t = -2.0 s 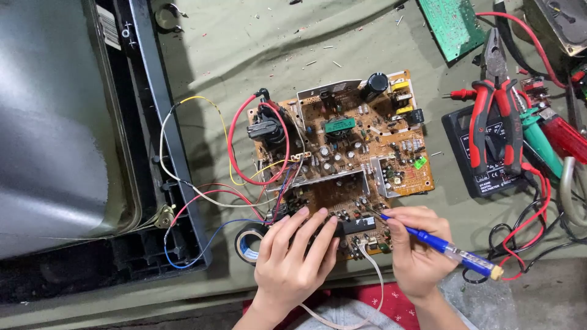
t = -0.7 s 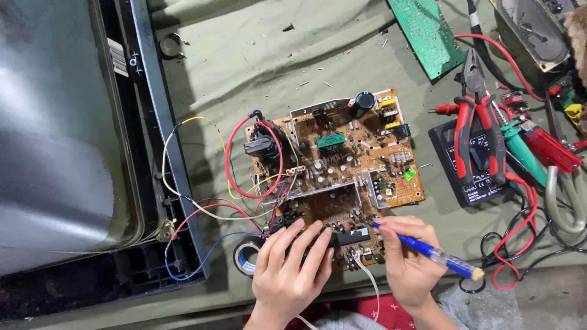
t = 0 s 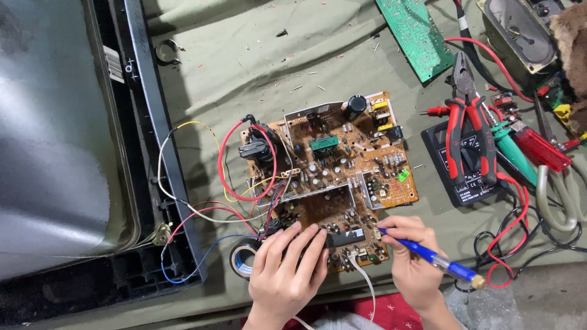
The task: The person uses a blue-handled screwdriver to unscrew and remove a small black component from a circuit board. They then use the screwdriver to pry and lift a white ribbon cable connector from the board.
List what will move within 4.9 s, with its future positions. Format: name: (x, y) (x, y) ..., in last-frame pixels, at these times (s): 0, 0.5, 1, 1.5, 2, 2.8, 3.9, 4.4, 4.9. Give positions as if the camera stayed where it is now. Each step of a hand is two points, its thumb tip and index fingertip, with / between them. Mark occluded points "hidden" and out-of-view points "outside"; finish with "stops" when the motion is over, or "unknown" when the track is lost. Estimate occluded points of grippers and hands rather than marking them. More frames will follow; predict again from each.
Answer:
blue-handled screwdriver: (429, 256) (421, 256) (419, 257) (411, 267) (388, 277) (383, 284) (364, 278) (362, 268) (360, 269)
left hand: (325, 250)/(325, 232) (324, 248)/(323, 232) (325, 243)/(327, 230) (325, 244)/(327, 231) (337, 276)/(322, 249) (322, 260)/(317, 251) (315, 271)/(307, 254) (311, 269)/(303, 254) (310, 269)/(302, 255)
right hand: (386, 237)/(391, 234) (384, 231)/(388, 235) (380, 227)/(382, 229) (368, 239)/(379, 241) (356, 245)/(362, 245) (351, 246)/(357, 244) (327, 256)/(332, 250) (326, 248)/(329, 242) (327, 247)/(328, 243)

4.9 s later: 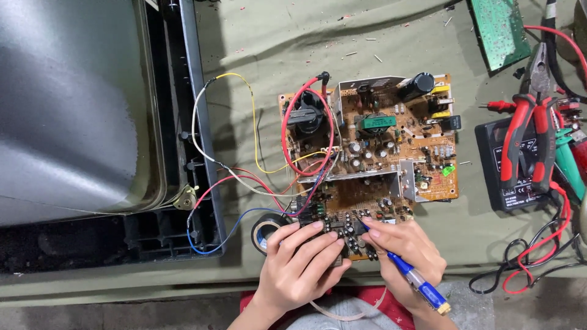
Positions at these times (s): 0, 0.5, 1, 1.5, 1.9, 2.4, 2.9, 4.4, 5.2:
blue-handled screwdriver: (404, 268) (406, 269) (399, 268) (382, 280) (373, 282) (370, 288) (368, 289) (388, 281) (381, 283)
right hand: (364, 238)/(369, 235) (361, 246)/(369, 241) (358, 242)/(364, 237) (351, 241)/(356, 237) (352, 243)/(352, 238) (349, 242)/(352, 240) (350, 245)/(353, 240) (356, 247)/(366, 246) (355, 247)/(359, 241)

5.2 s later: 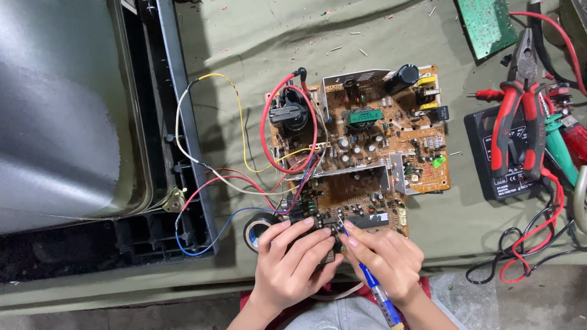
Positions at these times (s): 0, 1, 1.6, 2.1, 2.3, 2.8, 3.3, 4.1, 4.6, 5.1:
blue-handled screwdriver: (370, 277) (382, 274) (368, 280) (363, 283) (361, 284) (365, 286) (361, 291) (396, 262) (393, 264) (416, 262)
right hand: (344, 242)/(347, 235) (345, 246)/(356, 242) (344, 246)/(348, 243) (343, 246)/(347, 243) (345, 249)/(347, 243) (348, 256)/(345, 245) (341, 246)/(347, 244) (357, 239)/(369, 237) (355, 236)/(365, 236) (370, 238)/(379, 239)

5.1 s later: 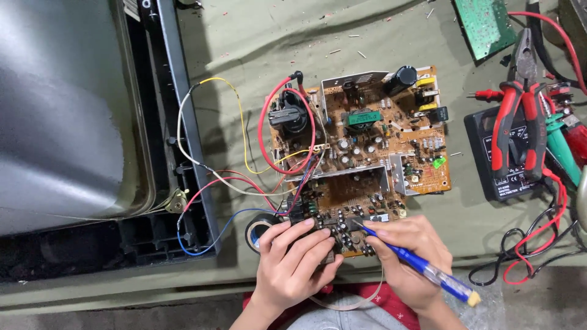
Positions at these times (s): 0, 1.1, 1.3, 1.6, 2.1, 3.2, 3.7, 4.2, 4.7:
blue-handled screwdriver: (415, 261) (396, 275) (457, 285) (503, 305) (395, 266) (388, 263) stops
right hand: (368, 238)/(377, 239) (359, 245)/(361, 241) (402, 265)/(397, 254) (439, 301)/(439, 288) (353, 237)/(364, 234) (356, 233)/(356, 232) stops

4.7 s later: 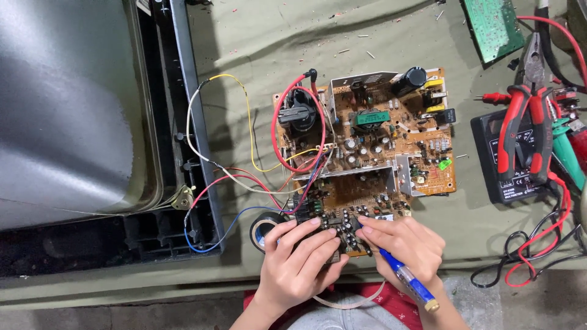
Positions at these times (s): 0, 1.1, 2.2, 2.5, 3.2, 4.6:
blue-handled screwdriver: (395, 265) (395, 268) (393, 272) (393, 273) (392, 273) (398, 278)

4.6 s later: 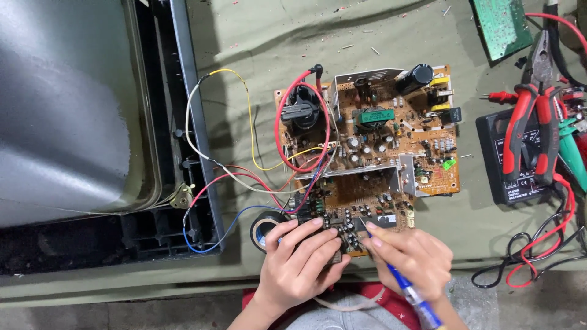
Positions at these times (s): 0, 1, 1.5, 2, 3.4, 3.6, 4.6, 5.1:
blue-handled screwdriver: (401, 280) (386, 230) (377, 224) (372, 219) (365, 226) (398, 232) (475, 273) (453, 280)
right hand: (361, 240)/(372, 239) (347, 219)/(355, 219) (344, 215)/(347, 213) (344, 210)/(344, 212) (342, 211)/(340, 217) (351, 219)/(357, 225) (427, 248)/(437, 251) (412, 254)/(419, 254)

